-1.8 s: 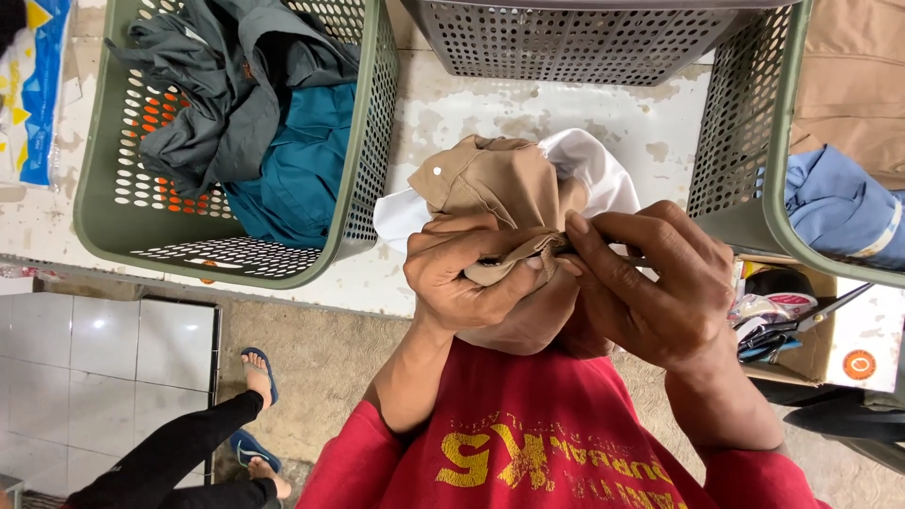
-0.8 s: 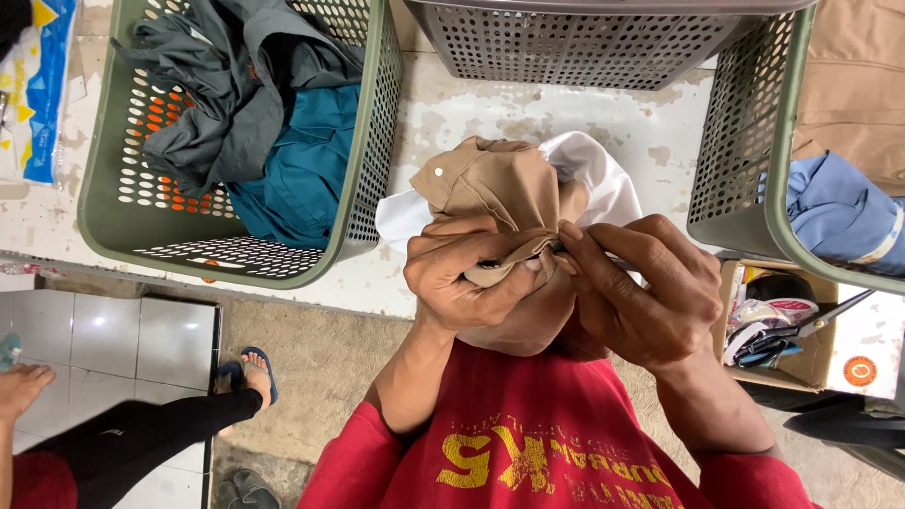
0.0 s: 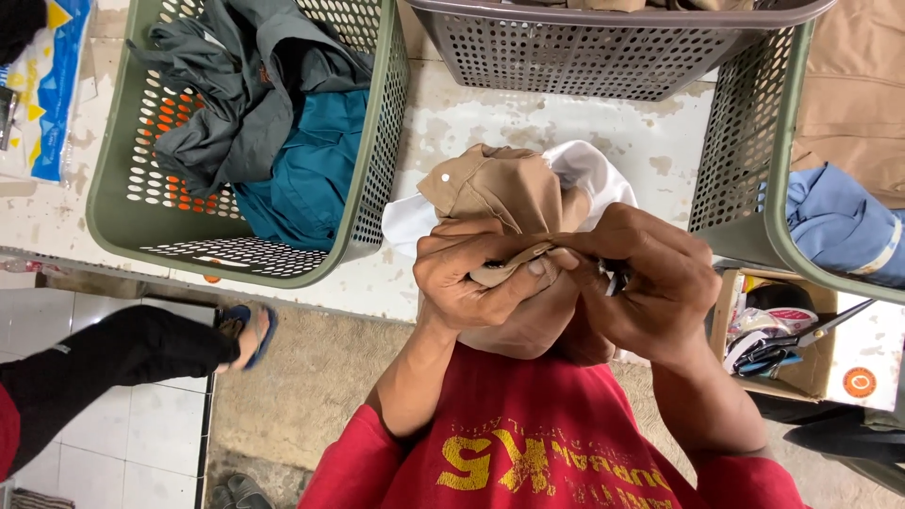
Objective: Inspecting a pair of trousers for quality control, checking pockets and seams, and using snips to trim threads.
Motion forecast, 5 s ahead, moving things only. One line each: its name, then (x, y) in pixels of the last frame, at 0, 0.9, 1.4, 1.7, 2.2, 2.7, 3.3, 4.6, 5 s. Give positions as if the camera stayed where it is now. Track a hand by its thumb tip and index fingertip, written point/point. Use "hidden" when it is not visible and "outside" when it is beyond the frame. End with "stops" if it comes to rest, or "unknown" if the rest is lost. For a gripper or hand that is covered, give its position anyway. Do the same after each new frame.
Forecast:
black thread snips: (615, 276) (621, 271) (623, 235) (616, 230) (631, 227) (599, 248) (614, 217) (618, 222) (624, 208)
left hand: (543, 252)/(538, 239) (559, 262)/(545, 199) (550, 206)/(521, 174) (508, 196)/(509, 212) (556, 201)/(539, 170) (537, 200)/(546, 173) (529, 215)/(531, 185) (541, 218)/(543, 205) (555, 217)/(548, 216)
right hand: (558, 255)/(566, 244) (531, 263)/(577, 200) (580, 179)/(572, 194) (567, 179)/(561, 202) (587, 181)/(580, 203) (562, 200)/(562, 195) (557, 203)/(546, 199) (547, 200)/(548, 199) (558, 207)/(569, 225)

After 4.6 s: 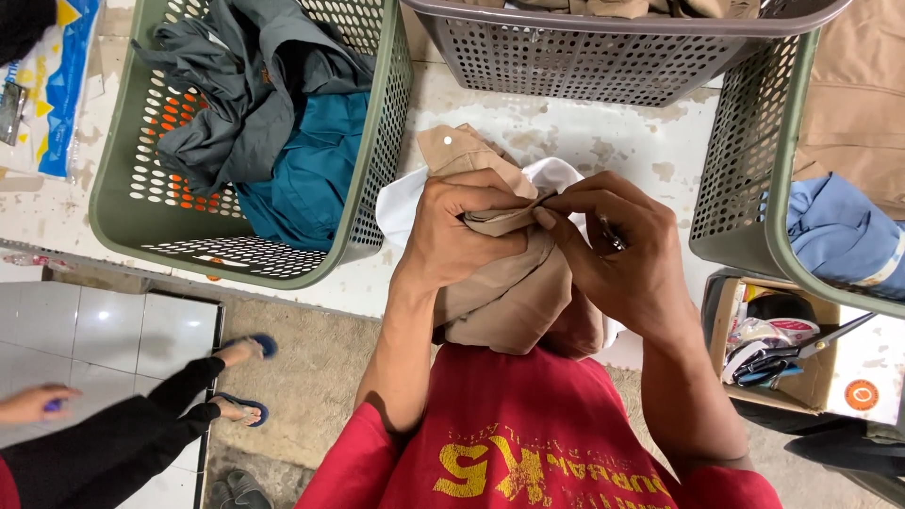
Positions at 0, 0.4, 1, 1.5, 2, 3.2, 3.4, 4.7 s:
black thread snips: (611, 233) (618, 219) (578, 231) (568, 217) (564, 215) (608, 244) (612, 250) (622, 231)
left hand: (535, 227)/(537, 215) (547, 228)/(540, 226) (546, 229)/(538, 221) (548, 225)/(544, 219) (552, 230)/(541, 217) stops
right hand: (541, 210)/(541, 209) (552, 217)/(563, 235) (573, 234)/(569, 206) (568, 228)/(570, 213) (567, 225)/(571, 214) (554, 244)/(575, 205) (535, 263)/(573, 210) (549, 225)/(555, 214)

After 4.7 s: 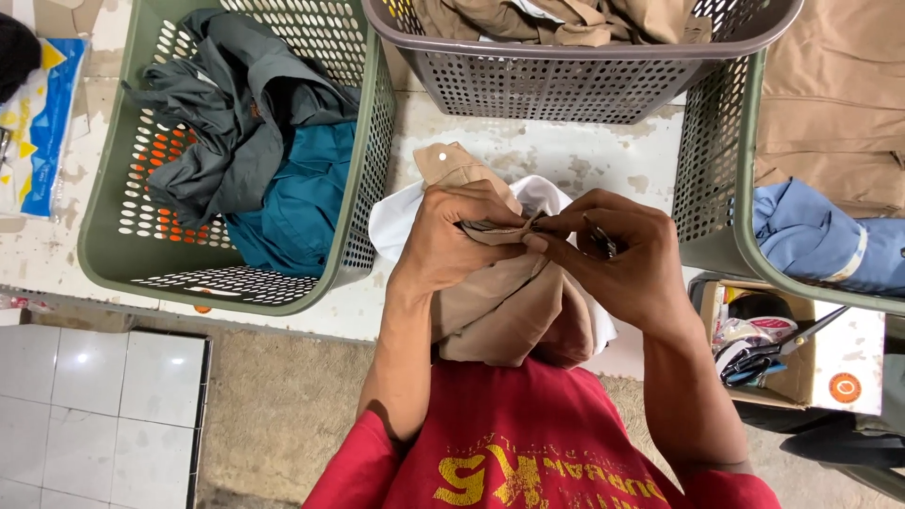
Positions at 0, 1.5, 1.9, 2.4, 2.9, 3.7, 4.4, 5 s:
black thread snips: (600, 239) (565, 251) (561, 253) (575, 248) (587, 247) (585, 243) (641, 265) (586, 264)
left hand: (540, 240)/(532, 229) (545, 254)/(534, 240) (547, 260)/(535, 246) (542, 253)/(533, 245) (543, 251)/(534, 242) (542, 250)/(533, 241) (545, 249)/(533, 234) (527, 256)/(515, 240)
right hand: (532, 236)/(537, 226) (566, 259)/(557, 240) (556, 258)/(545, 247) (552, 256)/(543, 244) (550, 256)/(546, 248) (548, 249)/(544, 238) (582, 286)/(592, 256) (524, 246)/(524, 232)

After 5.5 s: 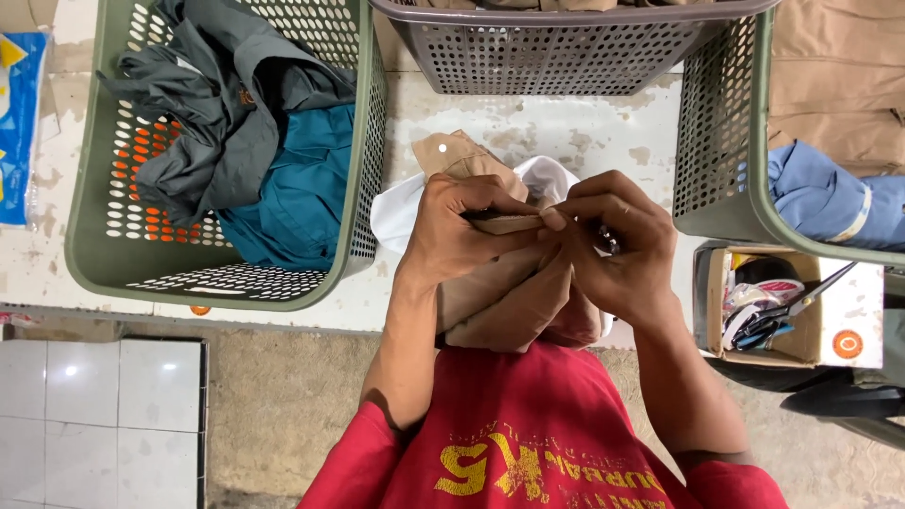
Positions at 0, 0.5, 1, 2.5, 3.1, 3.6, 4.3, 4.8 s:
tan trousers with white pockets: (509, 260) (490, 256) (518, 263) (561, 252) (548, 249) (539, 245) (531, 249) (540, 245)
black thread snips: (605, 240) (610, 247) (665, 230) (740, 208) (747, 236) (715, 261) (699, 273) (708, 237)
left hand: (549, 229)/(541, 218) (507, 246)/(518, 172) (477, 218)/(464, 209) (474, 258)/(452, 233) (452, 222)/(423, 207) (433, 209)/(413, 142) (421, 150)/(414, 120) (462, 160)/(431, 122)
right hand: (556, 207)/(550, 214) (557, 227)/(550, 222) (600, 215)/(593, 210) (680, 203)/(664, 181) (692, 205)/(689, 204) (660, 231)/(646, 217) (634, 240)/(627, 240) (645, 210)/(640, 232)

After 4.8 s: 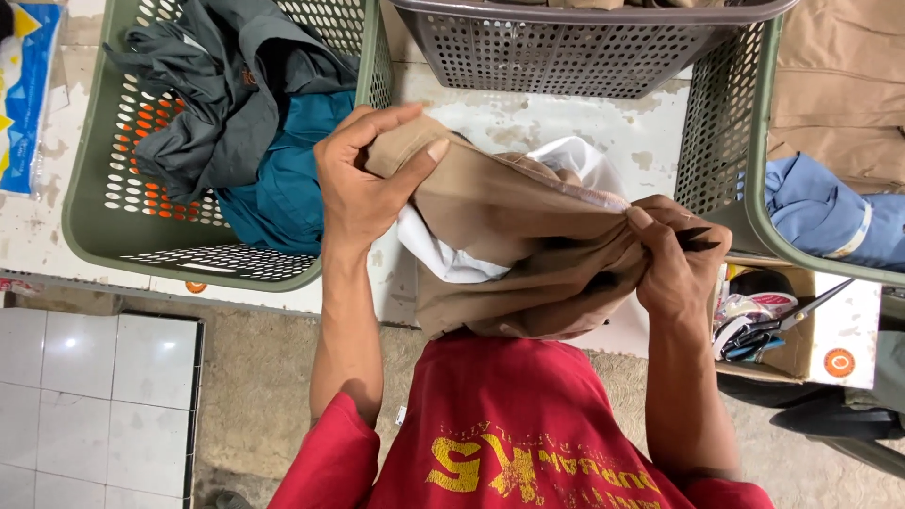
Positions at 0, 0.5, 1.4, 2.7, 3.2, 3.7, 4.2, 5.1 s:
tan trousers with white pockets: (523, 238) (518, 236) (506, 250) (506, 248) (544, 199) (544, 192) (548, 184) (552, 209)
black thread snips: (693, 239) (661, 231) (588, 212) (605, 220) (697, 48) (705, 37) (802, 53) (706, 124)
left hand: (447, 147)/(417, 107) (448, 168)/(443, 120) (487, 191)/(467, 230) (484, 183)/(488, 177) (468, 118)/(451, 92) (475, 160)/(484, 172) (429, 145)/(407, 118) (501, 219)/(498, 191)
right hand: (632, 209)/(626, 231) (606, 211)/(607, 212) (513, 224)/(520, 220) (533, 208)/(535, 204) (621, 25)/(673, 9) (641, 23)/(656, 26) (745, 22)/(792, 34) (637, 89)/(653, 140)

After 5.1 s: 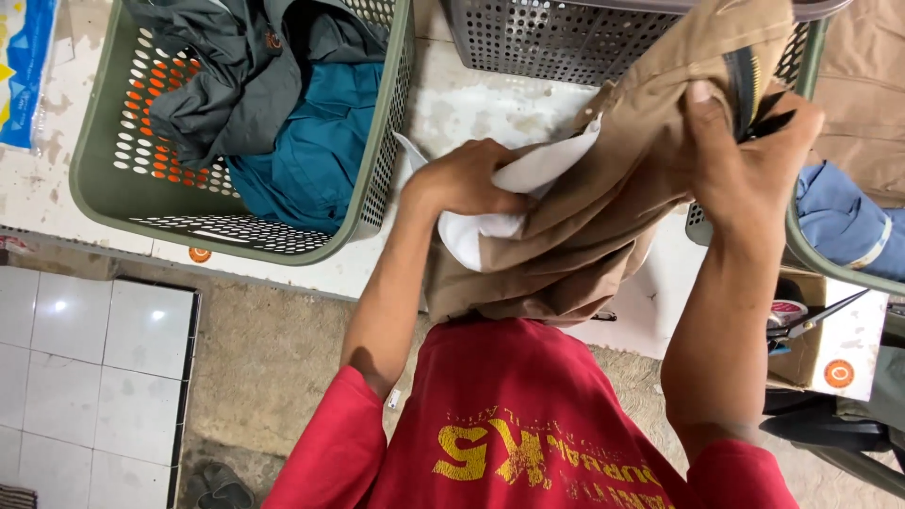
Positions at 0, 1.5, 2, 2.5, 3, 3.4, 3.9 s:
tan trousers with white pockets: (587, 198) (566, 185) (556, 183) (576, 189) (538, 172) (536, 132) (524, 138)
black thread snips: (766, 119) hidden (564, 198) (701, 67) hidden hidden hidden
left hand: (531, 205)/(527, 177) (563, 195)/(553, 195) (521, 68)/(513, 98) (566, 115)/(565, 26) (551, 34)/(492, 77) outside/(456, 36) outside

